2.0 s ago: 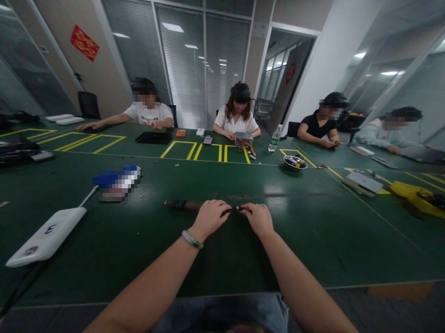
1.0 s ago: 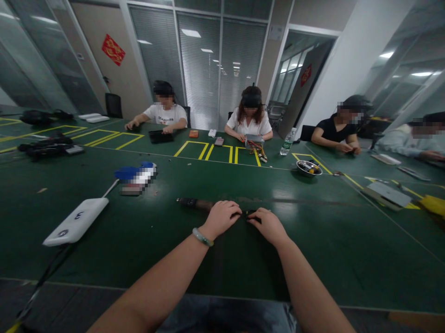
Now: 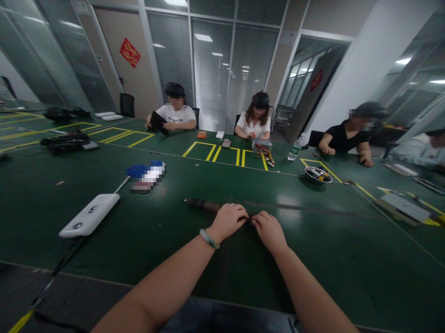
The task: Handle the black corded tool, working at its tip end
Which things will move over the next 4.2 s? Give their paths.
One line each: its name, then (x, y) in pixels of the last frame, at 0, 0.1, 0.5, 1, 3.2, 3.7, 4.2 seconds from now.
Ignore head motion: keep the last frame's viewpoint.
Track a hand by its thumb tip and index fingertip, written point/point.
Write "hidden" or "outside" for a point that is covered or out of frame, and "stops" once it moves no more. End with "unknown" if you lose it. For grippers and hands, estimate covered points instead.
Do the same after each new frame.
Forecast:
black corded curling iron: (218, 208) (218, 208) (216, 209) (215, 209) hidden (360, 238) (360, 238)
left hand: (247, 220)/(248, 219) (247, 220)/(249, 219) (246, 221)/(247, 219) (245, 221)/(246, 219) (246, 223)/(246, 209) stops

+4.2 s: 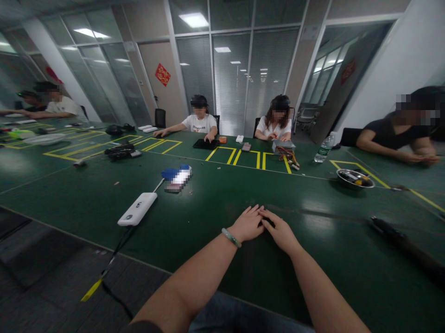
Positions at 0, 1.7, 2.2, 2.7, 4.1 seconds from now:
black corded curling iron: (414, 253) hidden hidden (355, 237) (242, 213)
left hand: (266, 225)/(267, 211) (269, 226)/(270, 213) (269, 227)/(269, 213) (268, 228)/(264, 201) (263, 223)/(262, 210)

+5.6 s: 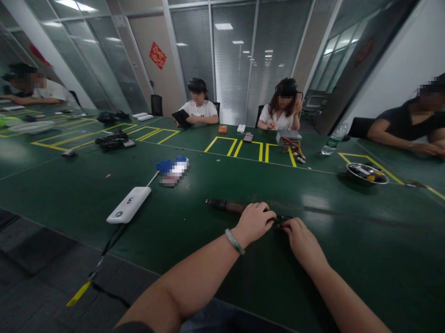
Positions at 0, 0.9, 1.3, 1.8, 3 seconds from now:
black corded curling iron: (243, 210) (243, 210) (242, 208) (243, 211) (249, 216)

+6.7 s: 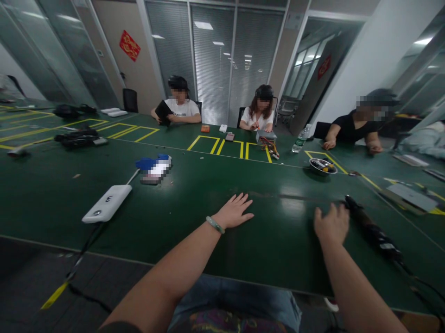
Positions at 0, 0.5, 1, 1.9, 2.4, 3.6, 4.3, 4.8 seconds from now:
black corded curling iron: (371, 227) (366, 223) (363, 221) (227, 200) (230, 198) (231, 205) stops

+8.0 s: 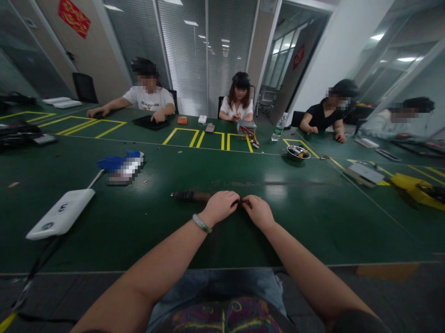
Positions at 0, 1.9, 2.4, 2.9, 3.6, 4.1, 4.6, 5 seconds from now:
black corded curling iron: (207, 198) hidden (332, 198) (332, 198) (332, 198) (330, 196) (316, 192) (285, 181)
left hand: (237, 204)/(238, 203) (237, 204)/(235, 190) stops

